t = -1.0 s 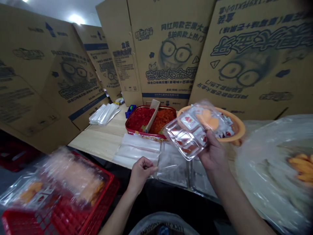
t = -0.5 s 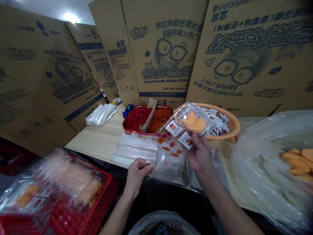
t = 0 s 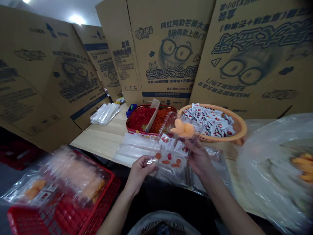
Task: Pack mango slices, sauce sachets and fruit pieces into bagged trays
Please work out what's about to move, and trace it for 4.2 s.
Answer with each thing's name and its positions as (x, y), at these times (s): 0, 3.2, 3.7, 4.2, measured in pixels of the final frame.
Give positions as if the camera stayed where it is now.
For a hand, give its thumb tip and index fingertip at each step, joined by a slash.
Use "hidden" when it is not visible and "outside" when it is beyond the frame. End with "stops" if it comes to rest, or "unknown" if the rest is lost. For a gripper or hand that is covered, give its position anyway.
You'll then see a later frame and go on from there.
filled clear snack tray: (176, 145) hidden outside outside
clear plastic bag: (169, 168) hidden outside outside
right hand: (185, 141)/(188, 136) (209, 147)/(206, 147) (204, 147)/(204, 148) (212, 147)/(207, 143)

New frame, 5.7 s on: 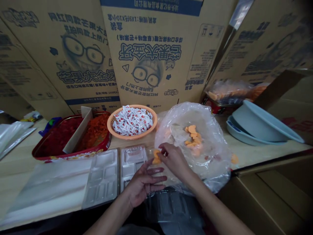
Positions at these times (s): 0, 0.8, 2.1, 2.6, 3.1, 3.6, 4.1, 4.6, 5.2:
clear compartment tray: (161, 184) (148, 183) (108, 183) (92, 175) (91, 176) (88, 177) (76, 185) (45, 194) (37, 192)
orange mango slice: (156, 157) (145, 160) (103, 161) (88, 158) (87, 159) (80, 159) (67, 167) (31, 184) (19, 184)
orange mango slice: hidden hidden (112, 157) (97, 153) (93, 153) (89, 154) (76, 159) (44, 174) (31, 174)
white and red sauce sachet: hidden hidden hidden hidden (89, 170) (80, 175) (66, 184) (31, 200) (23, 196)
white and red sauce sachet: hidden hidden hidden hidden hidden hidden (75, 175) (53, 182) (42, 179)
left hand: (157, 180)/(155, 162) (145, 179)/(143, 162) (100, 188)/(105, 164) (86, 183)/(91, 161) (86, 183)/(91, 159) (76, 189)/(83, 161) (59, 202)/(70, 169) (25, 218)/(33, 186) (18, 213)/(23, 187)
right hand: (159, 153)/(157, 150) (166, 128)/(167, 129) (129, 134)/(124, 133) (123, 123)/(123, 126) (86, 153)/(84, 154) (132, 128)/(132, 129) (68, 177)/(65, 180) (52, 150)/(54, 152) (38, 185)/(39, 182)

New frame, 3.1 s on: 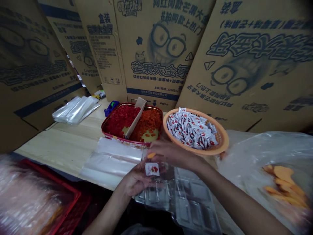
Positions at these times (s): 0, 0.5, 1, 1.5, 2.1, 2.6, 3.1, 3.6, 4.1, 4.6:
clear compartment tray: (156, 178) (151, 175) (140, 178) (114, 170) (108, 164) (108, 166) (107, 165) (107, 164) (104, 168) (106, 166)
orange mango slice: (151, 155) (143, 152) (132, 154) (105, 155) (97, 151) (96, 153) stops
orange mango slice: (156, 152) (152, 151) (140, 150) (113, 151) (105, 147) (104, 149) stops
white and red sauce sachet: (153, 169) (143, 169) (132, 172) (105, 170) (99, 163) (99, 166) stops
white and red sauce sachet: hidden hidden (145, 170) (120, 163) (112, 155) (113, 157) stops
red fruit piece: hidden hidden hidden hidden (112, 157) (112, 177) stops
orange fruit piece: hidden hidden hidden hidden hidden hidden hidden hidden (95, 180) (102, 180)
left hand: (150, 182)/(154, 157) (140, 183)/(145, 155) (127, 187)/(133, 157) (101, 184)/(106, 158) (96, 175)/(99, 155) (96, 178)/(98, 156) (96, 177)/(97, 157) (99, 176)/(100, 157) stops
right hand: (156, 151)/(152, 151) (189, 135)/(188, 136) (138, 169)/(135, 170) (115, 129)/(114, 131) (110, 159)/(110, 157) (137, 139)/(137, 133) (139, 133)/(140, 132) (115, 161)/(119, 161) (99, 170)/(100, 171) (119, 165)/(119, 166)

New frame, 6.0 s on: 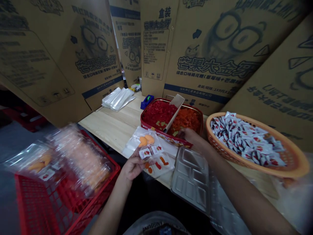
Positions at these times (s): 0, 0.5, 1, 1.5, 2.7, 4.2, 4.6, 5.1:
clear compartment tray: (153, 154) (158, 159) (158, 164) (156, 166) (159, 173) (213, 184) (221, 185) (201, 187)
orange mango slice: (143, 142) (149, 144) (149, 148) (147, 150) (151, 153) (211, 156) (224, 154) (197, 153)
orange mango slice: (150, 139) (157, 143) (157, 146) (155, 148) (161, 153) (225, 163) (239, 163) (211, 158)
white and red sauce sachet: (145, 153) (151, 156) (150, 160) (148, 162) (150, 167) (203, 170) (213, 169) (191, 175)
white and red sauce sachet: (157, 149) (164, 154) (164, 158) (162, 160) (166, 166) (226, 184) (236, 186) (214, 186)
red fruit piece: (158, 166) (165, 172) (163, 176) (161, 179) (162, 188) (206, 200) (211, 197) (198, 213)
orange fruit piece: (164, 161) (171, 167) (170, 172) (168, 175) (169, 185) (223, 209) (229, 209) (216, 218)
orange fruit piece: (149, 168) (154, 173) (152, 177) (150, 180) (150, 186) (195, 187) (202, 184) (185, 201)
clear plastic tray lid: (192, 178) (192, 178) (192, 179) (192, 179) (195, 183) (210, 186) (218, 187) (199, 188)
clear plastic bag: hidden hidden (144, 146) (144, 146) (144, 146) (153, 150) (163, 143) (170, 196)
left hand: (144, 163)/(144, 144) (150, 167)/(152, 148) (148, 170)/(150, 151) (147, 173)/(149, 152) (147, 176)/(151, 155) (160, 149)/(162, 149) (161, 143)/(160, 143) (179, 170)/(172, 168)
right hand: (178, 131)/(177, 133) (173, 159)/(167, 155) (194, 153)/(192, 150) (192, 152)/(192, 150) (191, 145)/(191, 154) (227, 181)/(225, 173) (239, 183)/(236, 175) (216, 180)/(215, 175)

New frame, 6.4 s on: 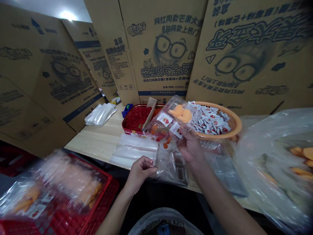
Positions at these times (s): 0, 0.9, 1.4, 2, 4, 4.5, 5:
clear compartment tray: (171, 124) (167, 136) (161, 149) (157, 156) (19, 208) hidden hidden
orange mango slice: (178, 112) (169, 121) (159, 131) (152, 138) hidden hidden hidden
orange mango slice: (186, 116) (179, 124) (169, 132) (161, 137) hidden hidden hidden
white and red sauce sachet: (165, 119) (160, 133) (153, 144) (149, 153) hidden hidden hidden
white and red sauce sachet: (177, 129) (173, 140) (168, 149) (164, 153) hidden hidden hidden
orange fruit piece: (154, 130) (151, 144) hidden hidden hidden hidden hidden
clear plastic tray lid: (171, 125) (167, 137) (161, 150) (157, 158) (19, 208) hidden hidden
clear plastic bag: (169, 163) (159, 167) (154, 174) (154, 181) (10, 204) hidden hidden
clear compartment tray: (223, 166) (223, 166) (223, 166) (223, 166) hidden (216, 167) (213, 178)
left hand: (157, 169)/(152, 166) (144, 160)/(144, 158) (145, 156)/(146, 152) (145, 154)/(147, 153) (3, 204)/(7, 201) unknown
right hand: (179, 128)/(184, 126) (175, 138)/(179, 136) (167, 145)/(171, 144) (165, 144)/(165, 137) unknown

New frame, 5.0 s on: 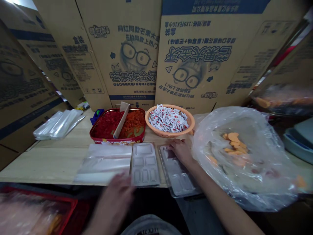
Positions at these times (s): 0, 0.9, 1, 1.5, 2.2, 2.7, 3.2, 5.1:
clear compartment tray: (179, 171) (176, 167) (176, 167) (183, 161) (207, 180) (211, 179) (203, 177) (136, 159)
orange mango slice: hidden hidden hidden hidden hidden (192, 154) (186, 156) (133, 146)
orange mango slice: (212, 159) (212, 159) (212, 159) (212, 159) (212, 159) (212, 159) (211, 157) (142, 143)
right hand: (170, 147)/(170, 147) (171, 145)/(167, 145) (171, 145)/(167, 144) (177, 141)/(172, 136) (233, 150)/(232, 149) (194, 150)/(194, 151) (214, 156)/(211, 156) (164, 124)/(163, 126)

